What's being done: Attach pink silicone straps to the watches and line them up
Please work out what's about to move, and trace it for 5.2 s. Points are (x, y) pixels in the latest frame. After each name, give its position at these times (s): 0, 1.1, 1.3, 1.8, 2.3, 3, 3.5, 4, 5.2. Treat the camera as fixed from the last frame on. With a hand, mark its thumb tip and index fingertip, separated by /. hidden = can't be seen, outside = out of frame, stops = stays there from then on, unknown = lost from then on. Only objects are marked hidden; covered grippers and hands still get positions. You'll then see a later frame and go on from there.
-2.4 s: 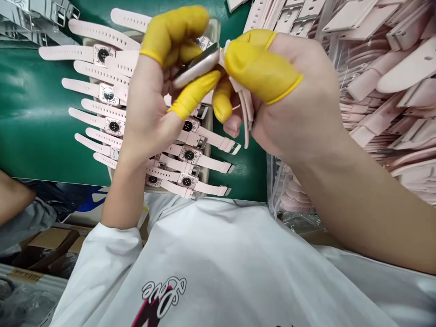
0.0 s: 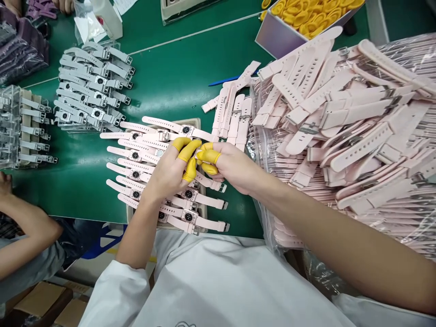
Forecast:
rose-gold smartwatch: (196, 153) (126, 220) (137, 222) (137, 216) (139, 217) (134, 222) (88, 243) (33, 269) hidden
pink buckle strap: (203, 162) (153, 223) (160, 222) (157, 222) (160, 222) (162, 225) (121, 243) (77, 262) hidden
beige tray of pink watches: (166, 174) (166, 174) (166, 174) (166, 174) (167, 183) (160, 191) (120, 207) (77, 224) hidden
left hand: (194, 160)/(205, 142) (101, 220)/(121, 214) (119, 224)/(127, 226) (116, 212)/(120, 211) (131, 223)/(129, 217) (141, 235)/(135, 214) unknown
right hand: (191, 156)/(205, 161) (179, 214)/(181, 191) (180, 198)/(187, 186) (183, 193)/(188, 182) (186, 188)/(194, 185) (191, 180)/(206, 186) (233, 119)/(227, 119) (190, 186)/(188, 186) (227, 179)/(219, 186)

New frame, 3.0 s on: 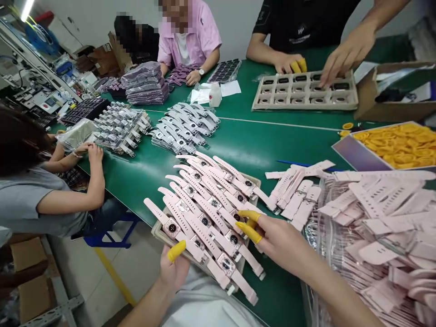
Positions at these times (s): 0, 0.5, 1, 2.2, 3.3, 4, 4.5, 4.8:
rose-gold smartwatch: (172, 228) (135, 221) (98, 214) hidden hidden (127, 187) stops
pink buckle strap: (191, 248) (152, 239) (116, 230) hidden hidden hidden hidden hidden
beige tray of pink watches: (208, 216) (172, 209) (139, 202) hidden (151, 179) stops
rose-gold smartwatch: hidden hidden (240, 194) (240, 194) (240, 194) (240, 194) (243, 189) (245, 186)
pink perforated strap: hidden hidden hidden hidden hidden hidden (313, 192) (301, 209)
right hand: (245, 223)/(257, 238) (322, 197)/(310, 194) (239, 228)/(234, 228) (278, 245)/(264, 249) (256, 244)/(255, 249) (290, 206)/(291, 202) (336, 190)/(328, 187) (308, 189)/(302, 195)

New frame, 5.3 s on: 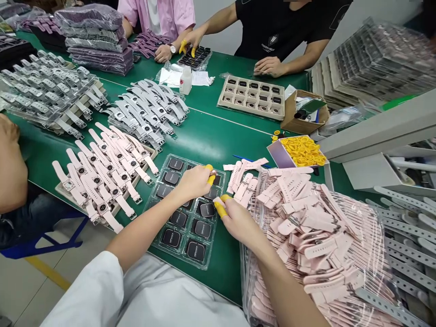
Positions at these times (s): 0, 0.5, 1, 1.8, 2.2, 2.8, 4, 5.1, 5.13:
rose-gold smartwatch: (214, 178) (224, 182) (224, 183) (221, 177) (182, 146) (226, 185) (224, 191) (212, 169) (212, 169)
pink perforated strap: (239, 200) (227, 198) (233, 196) (244, 209) (201, 169) (227, 210) (220, 212) hidden hidden
pink buckle strap: hidden hidden hidden hidden (221, 192) (236, 196) (234, 202) (231, 188) (231, 187)
left hand: (210, 177)/(209, 176) (217, 188)/(231, 181) (218, 187)/(235, 181) (230, 185)/(229, 179) (197, 144)/(190, 146) (223, 186)/(240, 183) (221, 194)/(232, 189) (208, 164)/(208, 167) (209, 164)/(208, 168)
right hand: (218, 203)/(222, 211) (225, 192)/(223, 200) (230, 188)/(227, 196) (235, 184)/(226, 192) (221, 190)/(221, 198) (233, 189)/(233, 197) (230, 194)/(233, 200) (290, 187)/(296, 180) (290, 188)/(295, 182)

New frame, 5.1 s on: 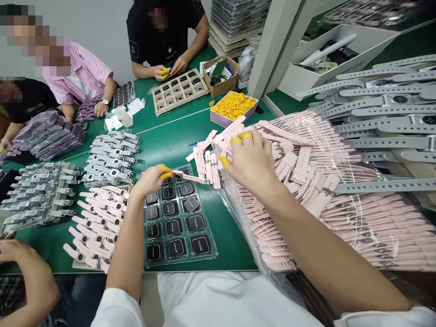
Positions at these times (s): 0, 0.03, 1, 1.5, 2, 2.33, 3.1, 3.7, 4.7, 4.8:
rose-gold smartwatch: hidden hidden hidden (165, 178) (177, 172) (181, 175) (186, 180) (190, 182) (140, 178) (155, 175)
pink perforated strap: hidden hidden (205, 146) (206, 151) (199, 163) (188, 168) (189, 192) (193, 196) (165, 183) (179, 188)
left hand: (168, 174)/(172, 175) (170, 173)/(174, 175) (163, 181)/(165, 178) (172, 178)/(174, 171) (185, 170)/(186, 172) (187, 177)/(189, 170) (184, 184)/(195, 175) (188, 186)/(195, 180) (149, 167)/(149, 170) (161, 169)/(161, 167)
right hand: (222, 154)/(227, 144) (225, 154)/(228, 145) (206, 150)/(199, 151) (202, 148)/(188, 172) (193, 169)/(200, 159) (184, 177)/(190, 181) (181, 186)/(188, 190) (183, 184)/(196, 191) (179, 191)/(190, 199) (181, 184)/(192, 188)

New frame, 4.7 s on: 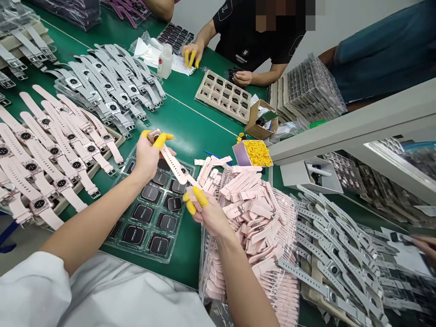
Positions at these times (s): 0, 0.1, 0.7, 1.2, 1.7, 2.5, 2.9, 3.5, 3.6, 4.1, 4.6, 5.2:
rose-gold smartwatch: (154, 137) (169, 148) (199, 180) (200, 179) (199, 180) (207, 182) (195, 173) (169, 159) stops
pink perforated strap: (174, 164) (182, 179) (188, 201) (187, 199) (188, 202) (187, 205) (172, 157) (160, 149) (159, 148) (150, 143) stops
pink buckle strap: (193, 183) (194, 184) (200, 189) (200, 187) (199, 186) (196, 186) (185, 177) (175, 171) (175, 171) (175, 171) hidden hidden
rose-gold smartwatch: (145, 153) (145, 153) (145, 153) (145, 153) (145, 153) (145, 153) hidden hidden hidden hidden (201, 170) (195, 182)
pink perforated strap: hidden hidden hidden hidden hidden hidden hidden hidden hidden (245, 188) (207, 204) (200, 204)
left hand: (175, 137)/(167, 137) (182, 148)/(179, 144) (190, 182)/(209, 179) (193, 183)/(209, 177) (193, 184)/(210, 180) (198, 185)/(211, 177) (170, 159)/(168, 158) (159, 150)/(159, 152) (159, 149)/(158, 149) (141, 154)/(144, 151) (195, 177)/(197, 169) (186, 184)/(207, 179)
right hand: (193, 187)/(190, 198) (201, 182)/(200, 191) (199, 185)/(199, 192) (202, 184)/(205, 193) (203, 185)/(205, 193) (208, 183)/(204, 189) (207, 188)/(207, 189) (230, 192)/(231, 182) (232, 190)/(229, 183) (270, 188)/(258, 181) (208, 187)/(200, 193) (199, 188)/(195, 194)

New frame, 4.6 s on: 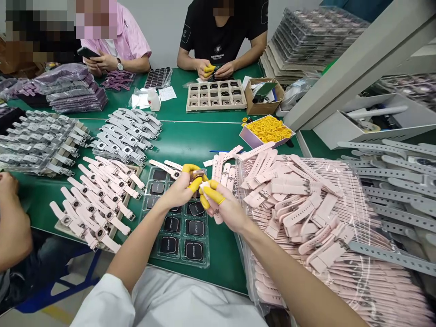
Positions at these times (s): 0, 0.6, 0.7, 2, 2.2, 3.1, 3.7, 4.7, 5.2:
rose-gold smartwatch: (198, 173) (201, 184) (201, 182) (155, 168) (188, 174) (207, 185) (206, 182) (204, 185) (179, 182)
pink perforated strap: (211, 200) (207, 201) (207, 198) (179, 180) (203, 199) (207, 205) (209, 206) (202, 209) (165, 175)
pink buckle strap: hidden hidden hidden (204, 186) (209, 186) (214, 191) (213, 189) (211, 190) (191, 191)
left hand: (199, 180)/(199, 173) (194, 189)/(210, 178) (197, 189)/(210, 177) (168, 161)/(163, 164) (193, 174)/(192, 167) (202, 187)/(215, 175) (201, 186)/(213, 174) (201, 188)/(213, 178) (161, 175)/(168, 176)
right hand: (204, 184)/(204, 192) (200, 188)/(202, 195) (201, 185)/(205, 193) (199, 189)/(203, 201) (206, 181)/(212, 190) (204, 185)/(210, 192) (203, 183)/(211, 191) (203, 185)/(209, 191) (204, 199)/(204, 207)

